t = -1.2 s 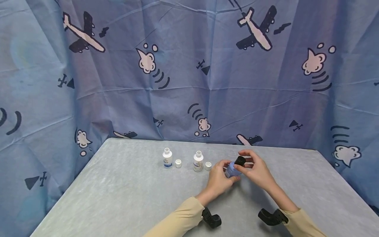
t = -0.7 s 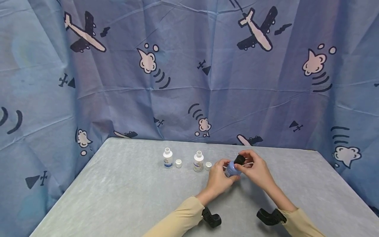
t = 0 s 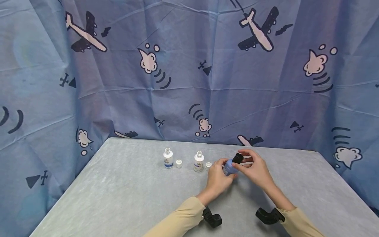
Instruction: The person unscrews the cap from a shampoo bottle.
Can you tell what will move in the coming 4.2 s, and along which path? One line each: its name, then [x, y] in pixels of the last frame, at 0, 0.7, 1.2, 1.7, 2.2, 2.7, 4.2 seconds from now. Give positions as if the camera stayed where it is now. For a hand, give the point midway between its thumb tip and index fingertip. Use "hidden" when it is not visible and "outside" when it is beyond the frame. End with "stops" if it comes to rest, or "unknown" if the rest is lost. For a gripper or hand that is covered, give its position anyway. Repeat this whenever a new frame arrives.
black bottle cap: [237, 159] [238, 159] [238, 159] [238, 160] [236, 158] [235, 158] [248, 158]
right hand: [241, 157] [239, 158] [238, 158] [240, 159] [238, 157] [239, 157] [249, 155]

